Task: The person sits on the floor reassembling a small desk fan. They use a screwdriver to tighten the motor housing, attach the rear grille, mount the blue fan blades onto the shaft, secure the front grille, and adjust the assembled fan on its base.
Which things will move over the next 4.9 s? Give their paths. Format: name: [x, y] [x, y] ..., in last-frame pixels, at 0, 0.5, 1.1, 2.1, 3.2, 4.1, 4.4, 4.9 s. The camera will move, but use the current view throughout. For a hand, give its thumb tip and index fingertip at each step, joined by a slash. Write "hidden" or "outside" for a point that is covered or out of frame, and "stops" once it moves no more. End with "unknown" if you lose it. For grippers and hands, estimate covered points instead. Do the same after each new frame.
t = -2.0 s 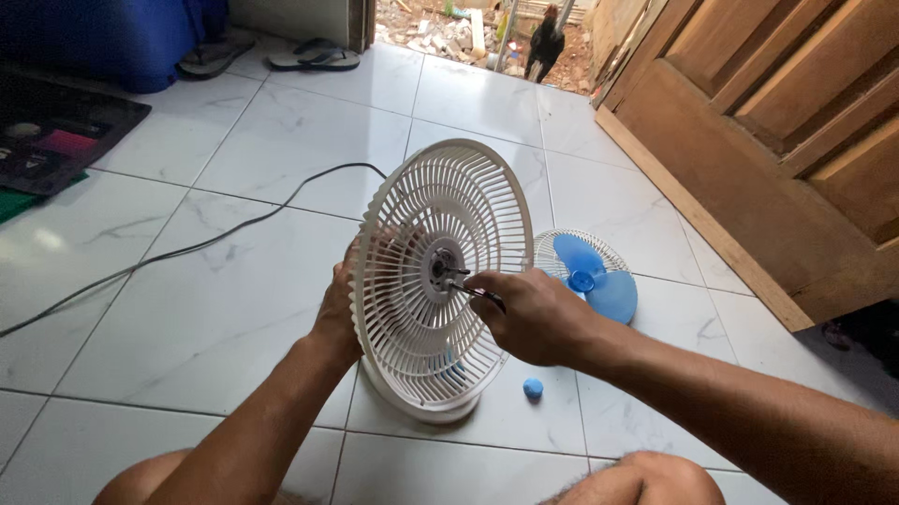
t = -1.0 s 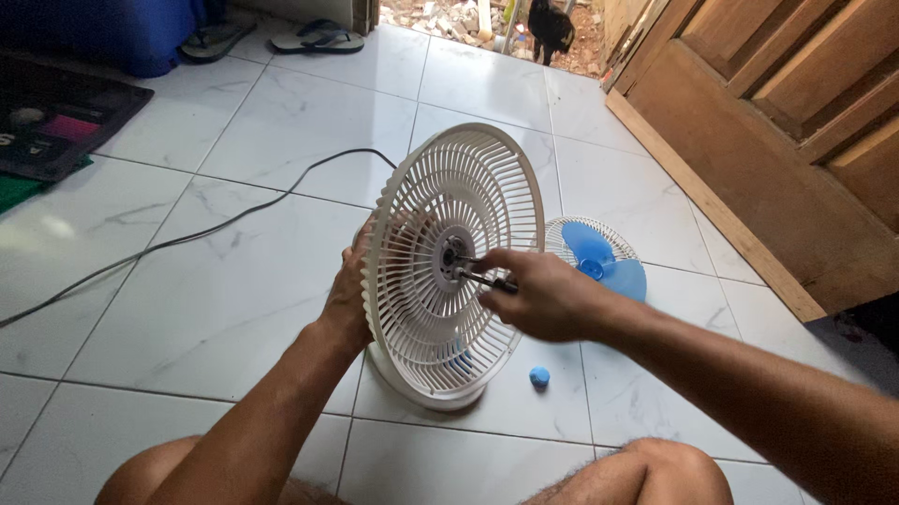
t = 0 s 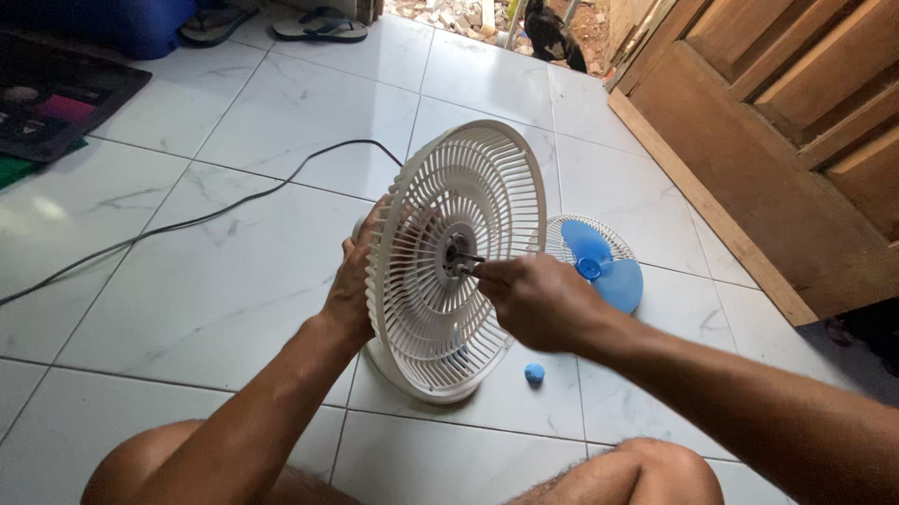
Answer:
black-handled screwdriver: [479, 274] [635, 281] [605, 296] [511, 350] [562, 258] [587, 254] [538, 324] [567, 363]
blue three-blade fan propeller: [589, 268] [589, 268] [604, 225] [449, 272] [455, 240] [438, 223] [371, 107] [455, 226]
left hand: [421, 275]/[417, 222] [426, 255]/[432, 214] [442, 288]/[435, 212] [337, 187]/[351, 161] [400, 234]/[373, 226] [369, 214]/[336, 203] [281, 127]/[239, 122] [381, 214]/[353, 197]
right hand: [482, 288]/[473, 280] [624, 263]/[624, 272] [589, 268]/[597, 279] [480, 346]/[471, 353] [519, 255]/[520, 257] [560, 260]/[567, 254] [538, 333]/[541, 316] [585, 229]/[569, 208]

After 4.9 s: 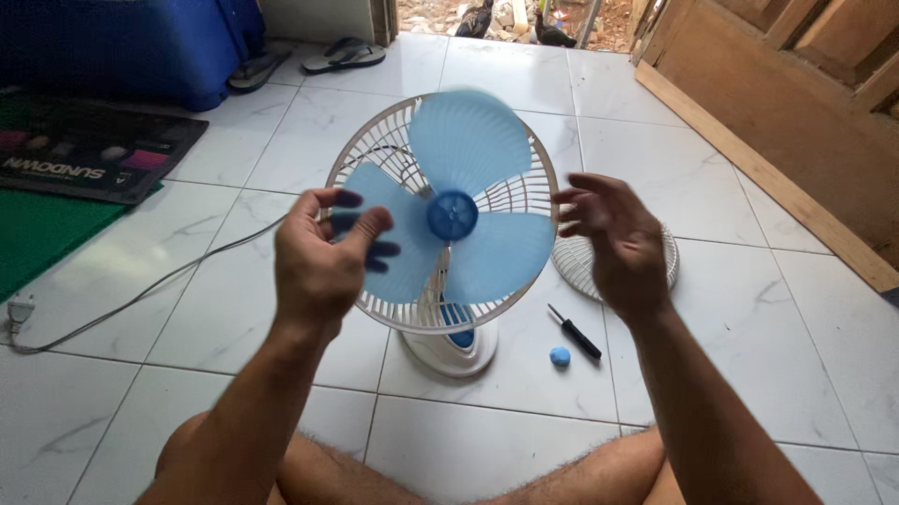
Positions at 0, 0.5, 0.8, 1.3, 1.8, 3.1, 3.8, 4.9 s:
blue three-blade fan propeller: [451, 215] [457, 233] [458, 236] [468, 226] [512, 261] [458, 231] [457, 232] [475, 228]
left hand: [381, 208]/[360, 197] [395, 216]/[373, 201] [397, 217]/[370, 198] [408, 220]/[383, 206] [459, 331]/[444, 332] [399, 239]/[369, 200] [412, 226]/[360, 170] [426, 215]/[396, 167]
right hand: [582, 207]/[569, 190] [498, 254]/[495, 236] [497, 256]/[493, 237] [514, 244]/[506, 229] [540, 276]/[536, 258] [493, 235]/[489, 225] [487, 231]/[480, 224] [498, 223]/[477, 202]

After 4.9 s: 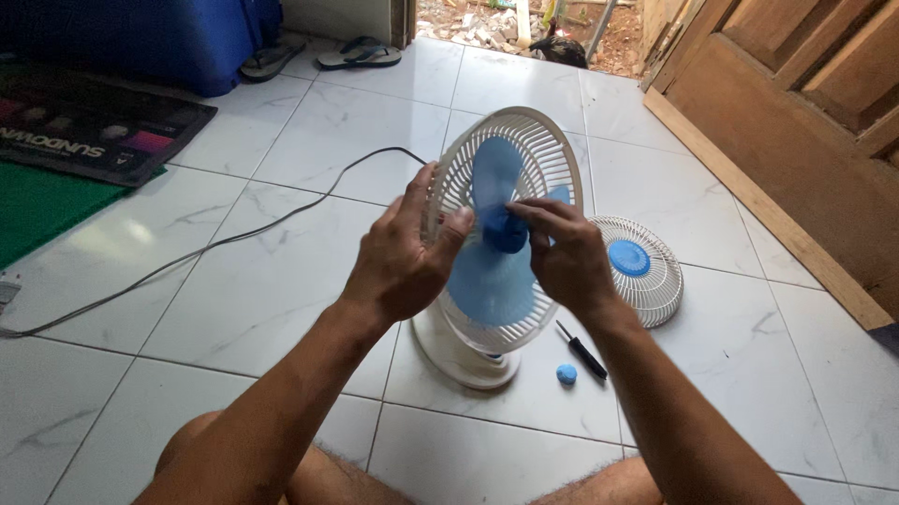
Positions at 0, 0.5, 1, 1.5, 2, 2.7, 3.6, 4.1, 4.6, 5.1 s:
small blue blade cap nut: [566, 373] [566, 373] [566, 373] [566, 373] [566, 373] [566, 373] [564, 369] [584, 239] [521, 233] [516, 234]
left hand: [465, 215]/[431, 165] [474, 216]/[453, 191] [437, 192]/[438, 166] [426, 193]/[430, 169] [427, 194]/[431, 172] [427, 194]/[430, 172] [454, 248]/[427, 181] [459, 247]/[437, 196] [457, 256]/[435, 207] [458, 258]/[436, 209]
right hand: [525, 227]/[506, 205] [521, 241]/[523, 234] [517, 250]/[517, 237] [517, 238]/[524, 234] [531, 219]/[540, 238] [510, 241]/[517, 231] [561, 377]/[567, 358] [582, 262]/[587, 233] [518, 250]/[534, 224] [509, 251]/[520, 225]

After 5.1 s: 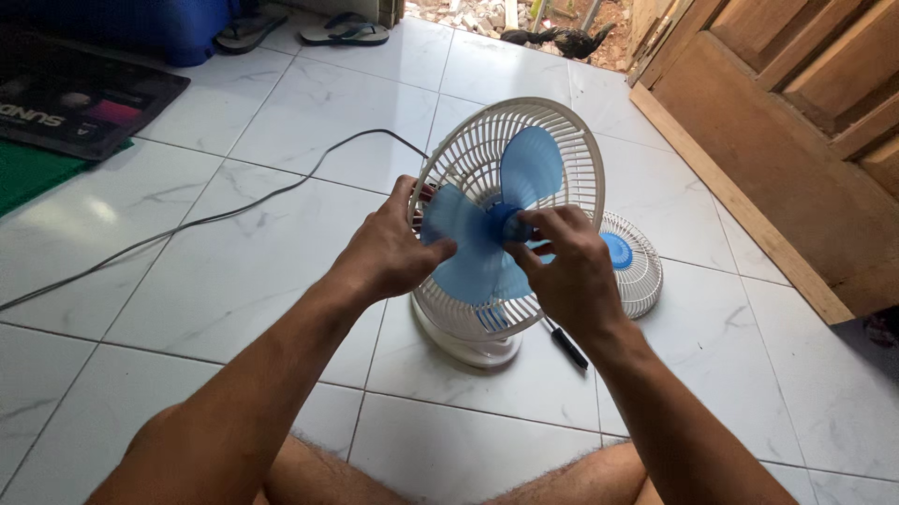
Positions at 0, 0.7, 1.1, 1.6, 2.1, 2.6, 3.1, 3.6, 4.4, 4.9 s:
left hand: [453, 250]/[429, 197] [454, 250]/[428, 195] [455, 251]/[430, 198] [455, 252]/[428, 198] [455, 250]/[428, 198] [455, 250]/[430, 198] [446, 250]/[424, 196] [436, 246]/[422, 201] [433, 247]/[421, 199] [463, 213]/[425, 168]
right hand: [506, 244]/[518, 218] [513, 244]/[542, 213] [514, 253]/[534, 201] [523, 256]/[535, 207] [513, 271]/[503, 234] [514, 231]/[530, 231] [512, 231]/[537, 233] [503, 238]/[518, 236] [503, 248]/[508, 236] [515, 242]/[518, 218]

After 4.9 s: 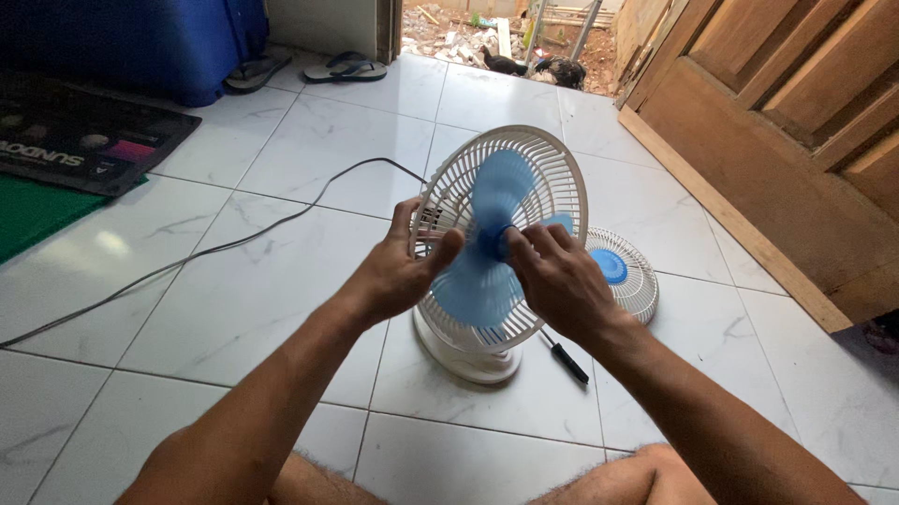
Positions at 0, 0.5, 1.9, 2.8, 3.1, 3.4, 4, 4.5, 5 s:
white desk fan with rear grille: [490, 255] [496, 252] [486, 256] [497, 239] [502, 232] [499, 224] [484, 246] stops
small blue blade cap nut: [504, 244] [509, 246] [491, 249] [482, 232] stops
white front grille with blue center: [607, 271] [607, 271] [607, 271] [607, 271] [615, 267] [610, 259] [656, 202] [616, 169] [539, 288]
left hand: [456, 236]/[422, 196] [417, 226]/[418, 183] [389, 204]/[410, 169] [375, 167]/[397, 167] [371, 171]/[384, 168] [368, 166]/[386, 181] [368, 167]/[368, 148] [485, 188]/[489, 152] [437, 216]/[432, 178]
right hand: [509, 262]/[510, 239] [562, 220]/[547, 279] [493, 248]/[503, 271] [625, 286]/[645, 295] [600, 277]/[629, 261] [587, 268]/[621, 252] [644, 205]/[700, 192] [577, 219]/[672, 132] [611, 219]/[608, 190]

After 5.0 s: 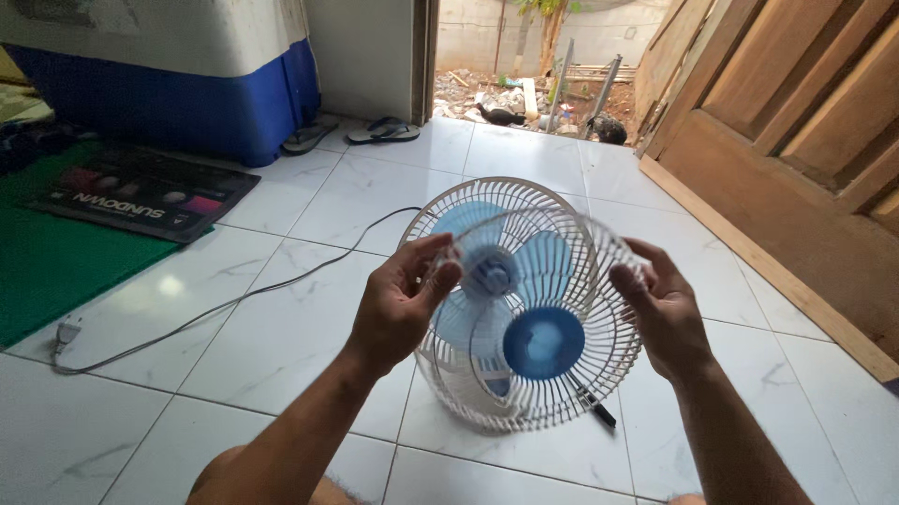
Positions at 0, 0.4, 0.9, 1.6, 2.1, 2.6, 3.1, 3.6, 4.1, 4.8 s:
white desk fan with rear grille: [490, 295] [490, 295] [490, 295] [501, 302] [500, 303] [502, 306] [496, 304] [496, 298] [506, 282] [505, 285]
blue three-blade fan propeller: [490, 272] [490, 272] [490, 272] [490, 272] [490, 272] [490, 272] [499, 287] [500, 280] [512, 244] [510, 251]
white front grille with blue center: [541, 332] [518, 312] [522, 303] [508, 302] [509, 303] [510, 305] [505, 303] [512, 286] [527, 239] [524, 248]
left hand: [454, 269]/[452, 236] [467, 296]/[426, 232] [469, 296]/[417, 235] [457, 286]/[406, 238] [455, 287]/[411, 249] [459, 283]/[405, 246] [450, 276]/[410, 244] [454, 304]/[416, 279] [488, 266]/[453, 232] [479, 301]/[423, 242]
right hand: [617, 270]/[616, 243] [613, 269]/[608, 247] [615, 279]/[609, 255] [582, 275]/[595, 242] [581, 270]/[595, 235] [575, 269]/[593, 244] [596, 266]/[576, 262] [606, 259]/[576, 261] [572, 265]/[583, 262] [597, 269]/[591, 276]

